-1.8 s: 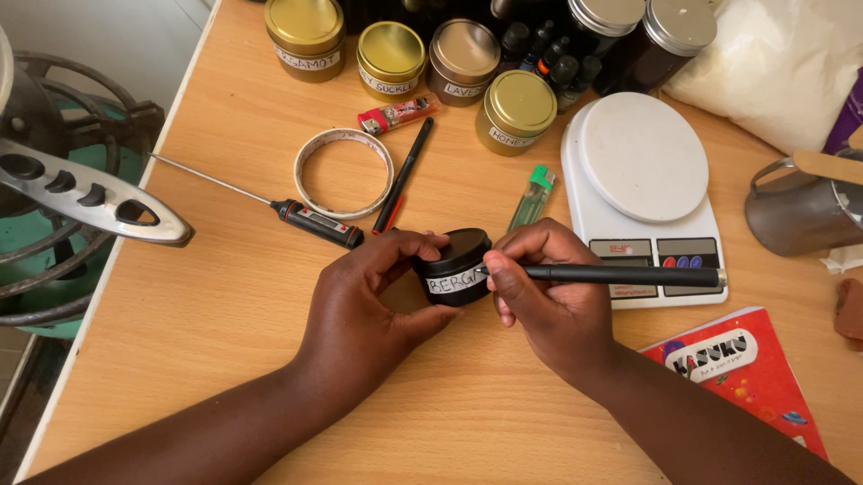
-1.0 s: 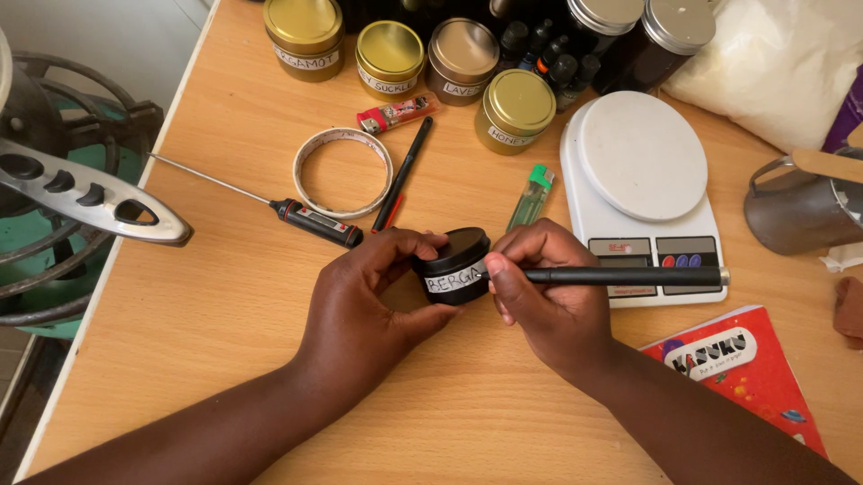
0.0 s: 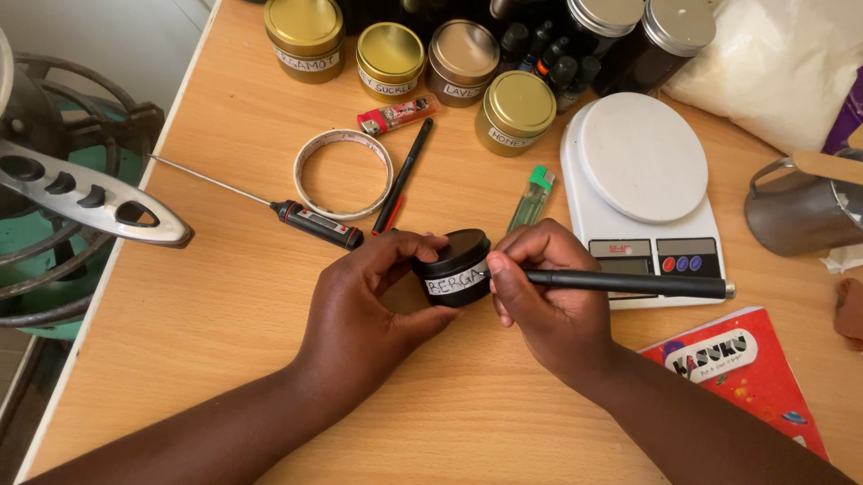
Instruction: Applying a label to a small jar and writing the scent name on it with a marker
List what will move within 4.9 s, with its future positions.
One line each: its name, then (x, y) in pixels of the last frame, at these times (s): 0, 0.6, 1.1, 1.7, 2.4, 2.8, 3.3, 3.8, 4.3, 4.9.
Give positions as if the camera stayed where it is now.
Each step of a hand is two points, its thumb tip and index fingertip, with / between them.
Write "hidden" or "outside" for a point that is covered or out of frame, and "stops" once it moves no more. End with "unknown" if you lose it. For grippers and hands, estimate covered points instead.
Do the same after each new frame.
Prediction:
left hand: (457, 315)/(430, 262) (458, 316)/(434, 262) (455, 315)/(434, 262) (456, 315)/(433, 261) (456, 316)/(433, 262) (457, 315)/(433, 261) (448, 312)/(424, 263) (444, 304)/(447, 242) (443, 303)/(448, 249) (445, 305)/(451, 252)

